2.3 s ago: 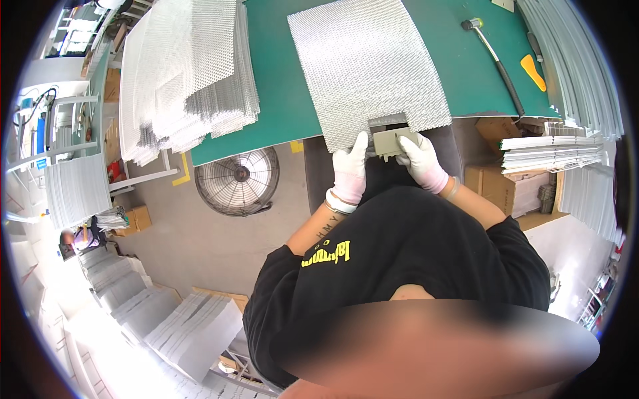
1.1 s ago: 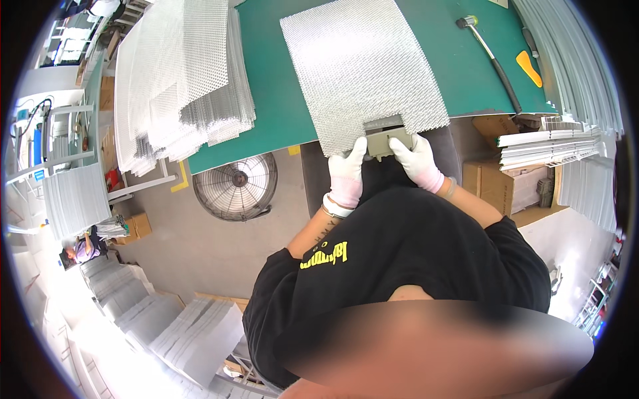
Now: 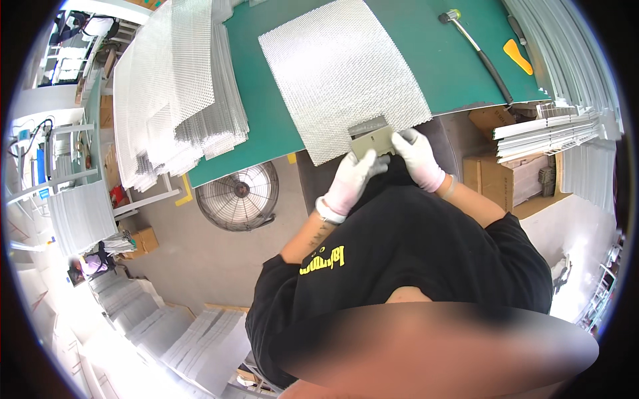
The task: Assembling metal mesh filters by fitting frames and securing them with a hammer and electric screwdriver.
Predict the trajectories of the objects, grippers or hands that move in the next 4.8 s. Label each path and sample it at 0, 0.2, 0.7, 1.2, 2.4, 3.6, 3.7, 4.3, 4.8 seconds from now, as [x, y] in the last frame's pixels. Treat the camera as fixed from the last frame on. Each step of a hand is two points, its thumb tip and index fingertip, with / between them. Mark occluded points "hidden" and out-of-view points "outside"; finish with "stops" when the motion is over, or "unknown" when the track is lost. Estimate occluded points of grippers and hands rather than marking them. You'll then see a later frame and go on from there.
silver metal mesh sheet: [342, 80] [348, 79] [365, 90] [369, 93] [373, 93] stops
gray plastic latch plate: [372, 143] [376, 143] [417, 144] [418, 150] [420, 156] [418, 157] stops
left hand: [374, 154]/[379, 145] [380, 175]/[380, 175] [413, 130]/[410, 94] [411, 136]/[408, 98] [410, 144]/[408, 107] stops
right hand: [391, 135]/[386, 137] [384, 142]/[371, 146] [429, 127]/[417, 129] [422, 132]/[417, 131] [426, 131]/[418, 130] [425, 137]/[418, 130] [426, 136]/[419, 129] [426, 132]/[415, 131] [421, 133]/[417, 125]

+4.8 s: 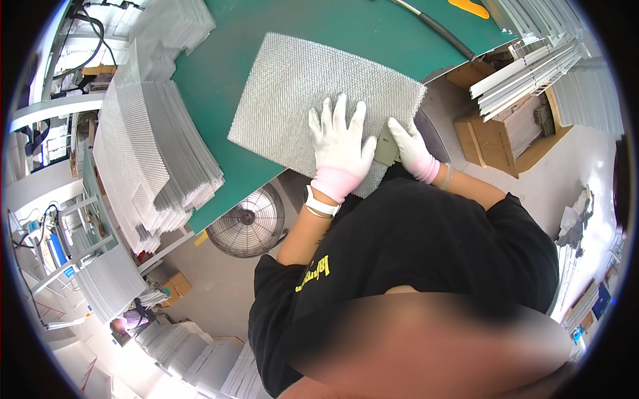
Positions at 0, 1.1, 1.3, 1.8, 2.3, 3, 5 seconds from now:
silver metal mesh sheet: [319, 105] [308, 57] [290, 48] [292, 65] [292, 65] [292, 65] [287, 54]
gray plastic latch plate: [386, 146] [344, 109] [319, 92] [312, 95] [312, 95] [312, 95] [319, 96]
aluminum frame strip: hidden hidden hidden [432, 84] [472, 177] [393, 142] [419, 119]
left hand: [371, 139]/[360, 102] [344, 125]/[330, 81] [326, 103]/[320, 67] [360, 120]/[361, 93] [249, 191]/[287, 191] [343, 145]/[355, 130] [250, 132]/[251, 102]
right hand: [388, 120]/[383, 113] [473, 92]/[466, 80] [479, 91]/[477, 85] [388, 158]/[376, 154] [593, 68]/[584, 60] [362, 95]/[350, 70] [372, 60]/[362, 49]

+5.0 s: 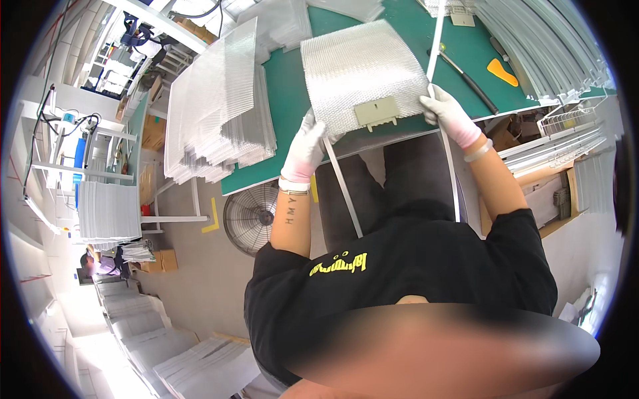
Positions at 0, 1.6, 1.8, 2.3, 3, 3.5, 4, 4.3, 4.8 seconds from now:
silver metal mesh sheet: [363, 75] outside outside [318, 14] [326, 51] [330, 39] [329, 40] [328, 56] [345, 62]
gray plastic latch plate: [376, 111] [355, 65] [353, 73] [349, 74] [364, 103] [357, 90] [357, 88] [355, 95] [357, 97]
aluminum frame strip: [446, 150] [370, 123] [369, 122] [362, 112] [365, 111] [365, 105] [361, 103] stops
left hand: [319, 116]/[325, 100] [298, 81]/[294, 74] [290, 88]/[281, 73] [261, 64]/[253, 51] [297, 108]/[290, 98] [241, 85]/[233, 78] [273, 89]/[261, 90] [288, 102]/[279, 100] [276, 103]/[265, 92]
right hand: [421, 97]/[415, 90] [416, 48]/[412, 32] [414, 40]/[407, 24] [415, 9]/outside [431, 64]/[427, 45] [439, 23]/[433, 2] [425, 12]/outside [431, 28]/[425, 14] [430, 28]/[420, 13]

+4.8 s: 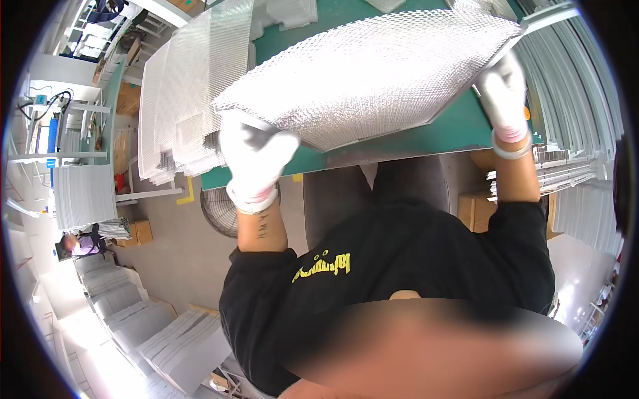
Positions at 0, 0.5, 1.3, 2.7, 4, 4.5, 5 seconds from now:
silver metal mesh sheet: [369, 80] [412, 206] [406, 141] [411, 174] [402, 235] [403, 235] [411, 237]
gray plastic latch plate: [379, 136] [370, 139] hidden hidden hidden [394, 149] [390, 146]
aluminum frame strip: [379, 138] [365, 131] [399, 126] [393, 121] [419, 131] [412, 128] [396, 132]
yellow plastic scraper: [526, 113] [526, 113] [526, 113] [526, 113] [526, 113] [519, 137] [408, 131]
left hand: [275, 123]/[261, 102] [314, 249]/[365, 225] [289, 244]/[321, 173] [291, 249]/[302, 216] [390, 163]/[404, 142] [394, 165]/[399, 138] [393, 160]/[385, 135]
right hand: [479, 64]/[470, 40] [528, 190]/[514, 189] [484, 113]/[493, 90] [525, 163]/[501, 145] [494, 154]/[496, 142] [518, 154]/[521, 138] [434, 139]/[431, 131]

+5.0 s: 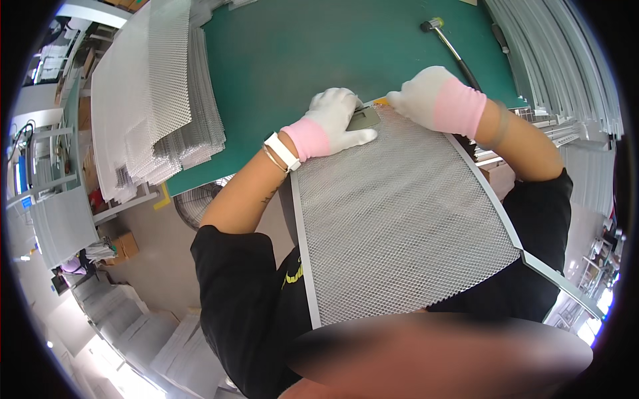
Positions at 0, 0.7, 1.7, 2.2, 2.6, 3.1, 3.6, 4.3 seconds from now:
silver metal mesh sheet: [399, 214] [402, 218] [398, 194] [307, 43] [320, 49] [347, 38] [346, 57] [319, 75]
gray plastic latch plate: [363, 119] [365, 119] [350, 112] [344, 102] [359, 110] [372, 107] [360, 121] [341, 146]
aluminum frame strip: [367, 104] [364, 107] [339, 109] [348, 109] [362, 115] [377, 113] [376, 128] [346, 149]
yellow plastic scraper: [382, 102] [376, 106] [483, 66] stops
left hand: [368, 134]/[355, 107] [372, 136]/[356, 110] [297, 302]/[316, 307] [172, 65]/[171, 91] [170, 92]/[162, 89] [188, 92]/[176, 82] [204, 82]/[194, 67] [199, 46]/[133, 70]
right hand: [412, 106]/[407, 98] [401, 110]/[400, 105] [396, 104]/[393, 94] [380, 90]/[402, 57] [462, 15]/outside unknown

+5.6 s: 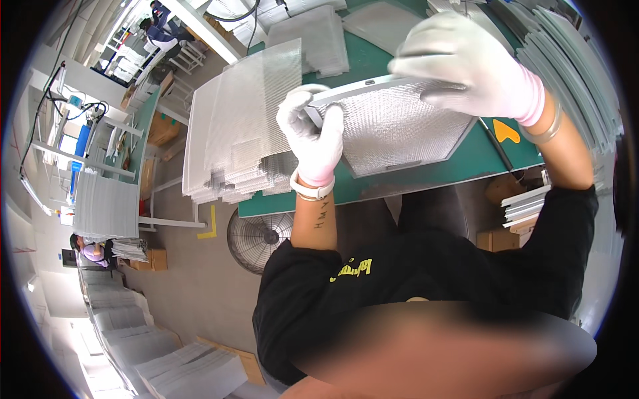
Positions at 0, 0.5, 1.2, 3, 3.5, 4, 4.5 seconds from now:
silver metal mesh sheet: [394, 128] [503, 112] [413, 106] [395, 103] [399, 98] [401, 97] [385, 111]
gray plastic latch plate: [403, 165] [390, 133] [374, 100] [354, 97] [360, 91] stops
aluminum frame strip: [403, 168] [514, 132] [364, 94] [342, 92] [349, 85] stops
black-handled hammer: [488, 134] [496, 140] [601, 140] [500, 137] [500, 137] [500, 137] hidden
left hand: [333, 108]/[304, 92] [472, 83]/[501, 71] [506, 111]/[504, 77] [488, 118]/[485, 102] [495, 107]/[492, 98] [496, 111]/[496, 98] [493, 119]/[486, 116]
right hand: [440, 68]/[409, 54] [495, 150]/[496, 132] [597, 172]/[605, 134] unknown

